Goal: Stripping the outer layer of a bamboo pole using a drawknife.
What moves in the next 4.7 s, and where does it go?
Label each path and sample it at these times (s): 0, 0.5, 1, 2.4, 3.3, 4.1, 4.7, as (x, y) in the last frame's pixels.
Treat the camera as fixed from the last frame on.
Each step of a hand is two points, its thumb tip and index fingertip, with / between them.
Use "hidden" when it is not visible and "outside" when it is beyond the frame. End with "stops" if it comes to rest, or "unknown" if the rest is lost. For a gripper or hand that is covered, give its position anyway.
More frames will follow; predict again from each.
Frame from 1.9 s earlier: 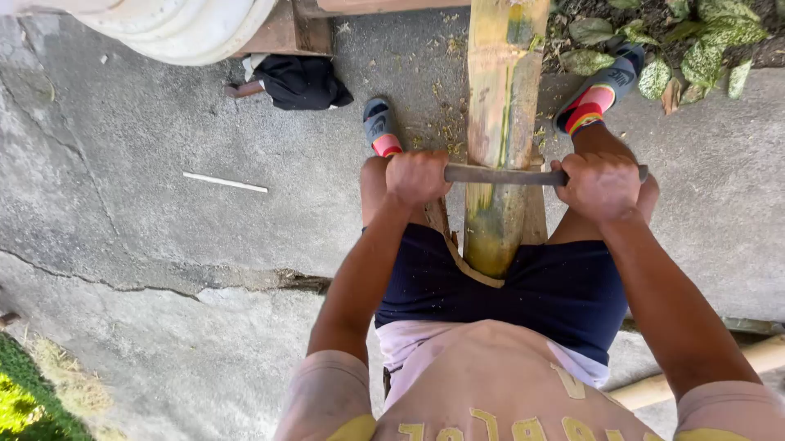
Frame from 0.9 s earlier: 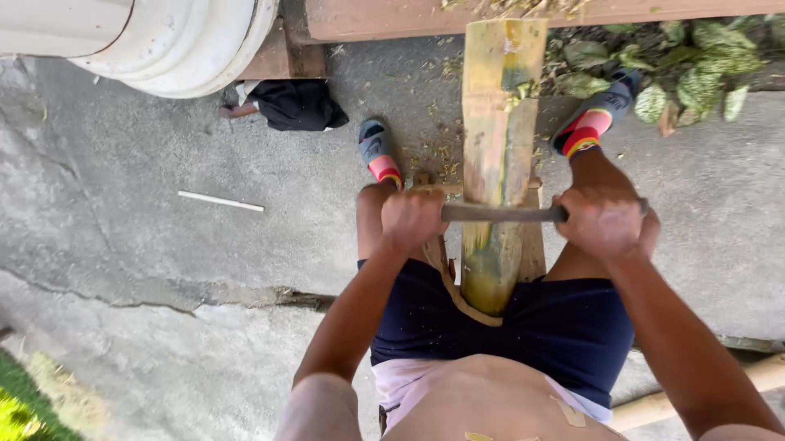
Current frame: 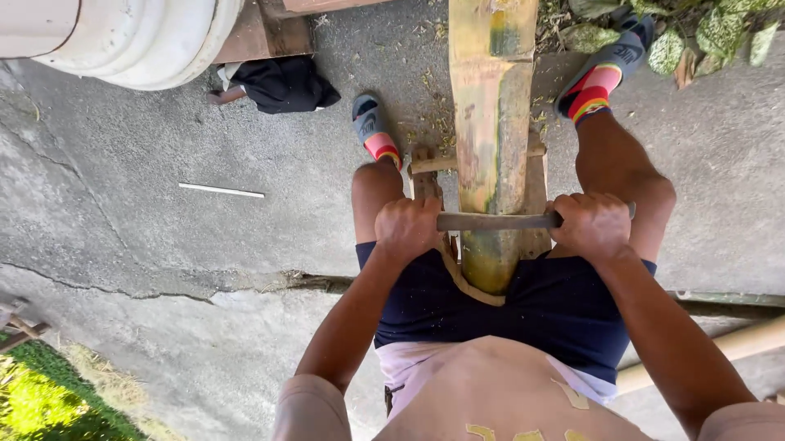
long metal drawknife blade: (499, 222) (495, 110) (503, 143) (509, 83) (501, 82) outside (501, 31)
left hand: (439, 221)/(427, 216) (421, 115)/(416, 114) (433, 143)/(422, 137) (429, 92)/(419, 81) (415, 95)/(414, 93) (455, 7)/outside (463, 43)/(426, 30)
right hand: (554, 211)/(557, 213) (559, 101)/(569, 106) (564, 129)/(568, 130) (577, 62)/(579, 79) (574, 53)/(586, 76) (519, 3)/(566, 9) (514, 42)/(555, 45)

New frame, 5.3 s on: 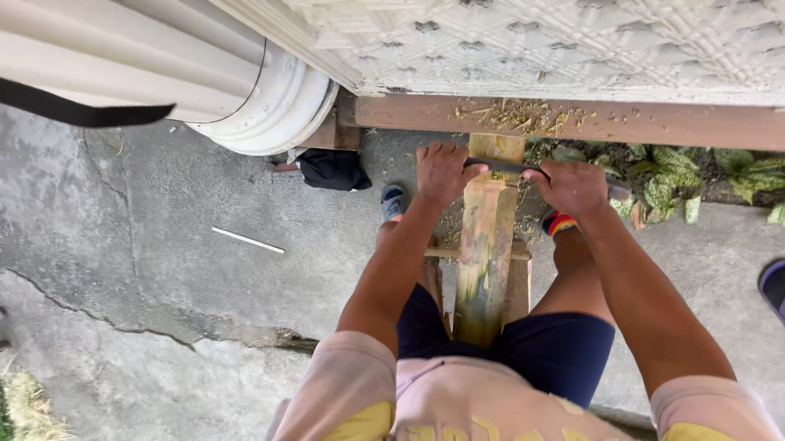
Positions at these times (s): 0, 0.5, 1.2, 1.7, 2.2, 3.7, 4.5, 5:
long metal drawknife blade: (515, 168) (519, 169) (514, 167) (514, 177) (517, 147) (512, 206) (513, 176) (512, 164)
left hand: (486, 172)/(461, 164) (488, 165)/(465, 155) (491, 166)/(464, 155) (491, 177)/(471, 173) (495, 155)/(471, 145) (489, 205)/(462, 200) (487, 181)/(461, 174) (489, 168)/(468, 161)
right hand: (523, 173)/(547, 177) (525, 172)/(552, 179) (530, 176)/(558, 186) (531, 188)/(557, 200) (531, 162)/(558, 179) (529, 204)/(551, 216) (525, 182)/(557, 192) (530, 174)/(551, 182)

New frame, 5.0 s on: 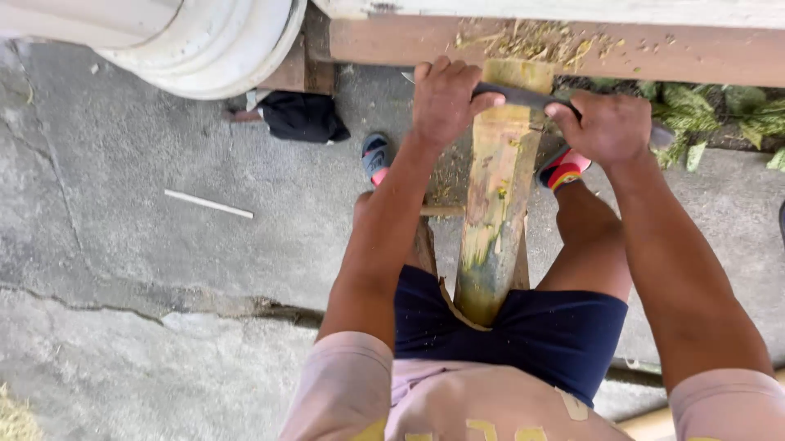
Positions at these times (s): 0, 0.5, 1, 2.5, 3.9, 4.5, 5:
long metal drawknife blade: (530, 98) (532, 110) (534, 92) (530, 128) (526, 161) (519, 184) (542, 123)
left hand: (504, 104)/(476, 94) (510, 103)/(481, 85) (513, 97)/(482, 76) (463, 122)/(462, 107) (469, 131)/(466, 135) (464, 161)/(463, 155) (480, 84)/(480, 82)
right hand: (552, 112)/(573, 122) (548, 124)/(572, 134) (554, 109)/(578, 129) (576, 151)/(578, 153) (566, 170)/(569, 174) (557, 188)/(565, 199) (581, 135)/(587, 142)

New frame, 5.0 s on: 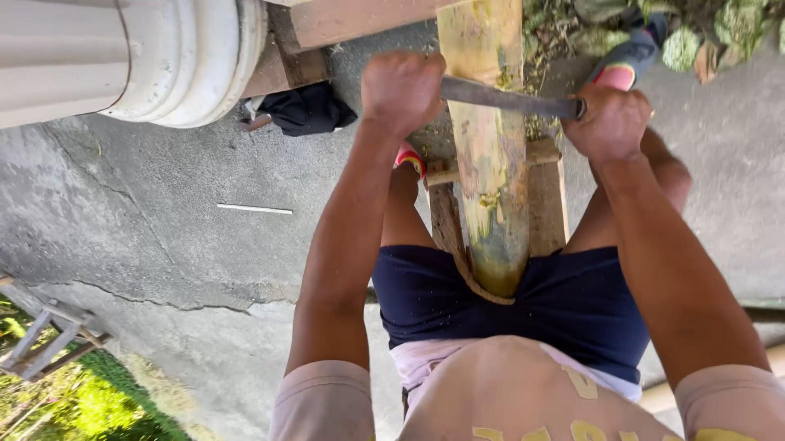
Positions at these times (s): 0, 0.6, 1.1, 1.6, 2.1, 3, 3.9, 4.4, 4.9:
long metal drawknife blade: (510, 100) (486, 41) (498, 169) (501, 83) (496, 53) (495, 21) (495, 63) (495, 76) (486, 22)
left hand: (421, 82)/(420, 81) (408, 92)/(403, 85) (419, 157)/(413, 162) (408, 89)/(405, 90) (404, 72)/(398, 69) (397, 42)/(392, 51) (402, 65)/(399, 55) (402, 73)/(399, 74) (395, 59)/(390, 45)
right hand: (570, 97)/(580, 103) (556, 111)/(562, 113) (559, 152)/(567, 163) (583, 74)/(610, 83) (575, 40)/(604, 42) outside/(617, 3) (586, 49)/(592, 65) (568, 64)/(588, 76) (575, 32)/(593, 34)

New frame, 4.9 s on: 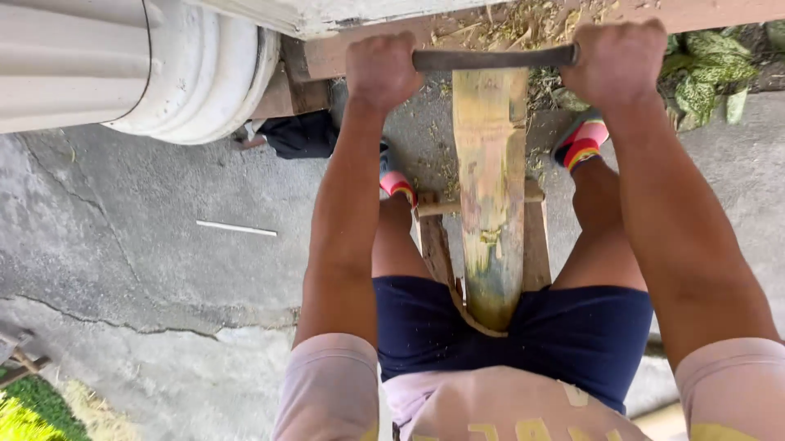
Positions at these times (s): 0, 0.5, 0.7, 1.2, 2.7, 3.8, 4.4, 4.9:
long metal drawknife blade: (498, 59) (501, 64) (503, 127) (505, 89) (500, 64) (497, 192) (494, 180) (499, 143)
left hand: (415, 83)/(411, 70) (422, 72)/(413, 59) (427, 113)/(422, 104) (430, 76)/(428, 72) (420, 82)/(409, 70) (435, 180)/(430, 180) (435, 167)/(435, 166) (435, 124)/(430, 126)
right hand: (573, 76)/(588, 78) (574, 74)/(583, 71) (556, 118)/(563, 119) (567, 101)/(567, 109) (576, 64)/(595, 71) (549, 187)/(556, 191) (539, 178)/(544, 187) (546, 146)/(548, 146)

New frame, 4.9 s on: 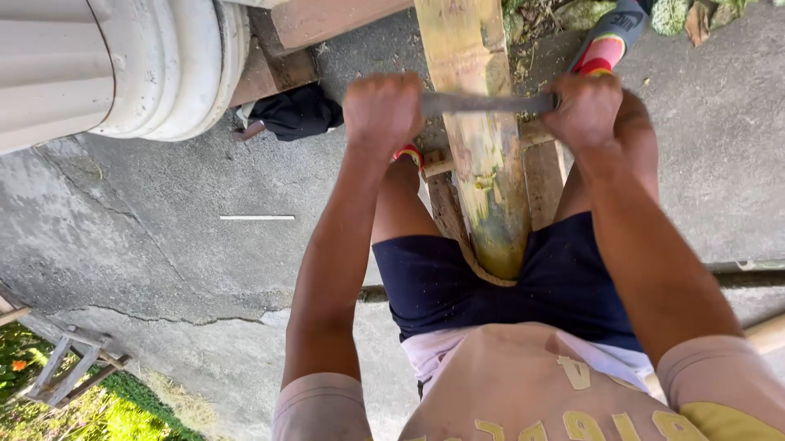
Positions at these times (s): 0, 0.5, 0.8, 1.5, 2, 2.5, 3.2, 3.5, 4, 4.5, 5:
long metal drawknife blade: (487, 103) (484, 132) (481, 47) (473, 11) (481, 100) (489, 90) (485, 118) (487, 86) (488, 135) (478, 26) (474, 34)
left hand: (406, 96)/(399, 100) (408, 131)/(403, 131) (394, 61)/(389, 59) (376, 20)/(373, 16) (398, 112)/(394, 117) (405, 103)/(395, 101) (398, 130)/(394, 136) (396, 97)/(393, 95) (412, 137)/(402, 143) (407, 58)/(387, 54) (435, 59)/(394, 63)
right hand: (548, 95)/(550, 95) (537, 120)/(550, 128) (551, 72)/(553, 62) (546, 13)/(560, 6) (555, 72)/(558, 80) (570, 69)/(568, 73) (566, 90)/(569, 95) (568, 63)/(573, 73) (557, 99)/(569, 111) (509, 33)/(531, 17) (502, 55)/(544, 64)

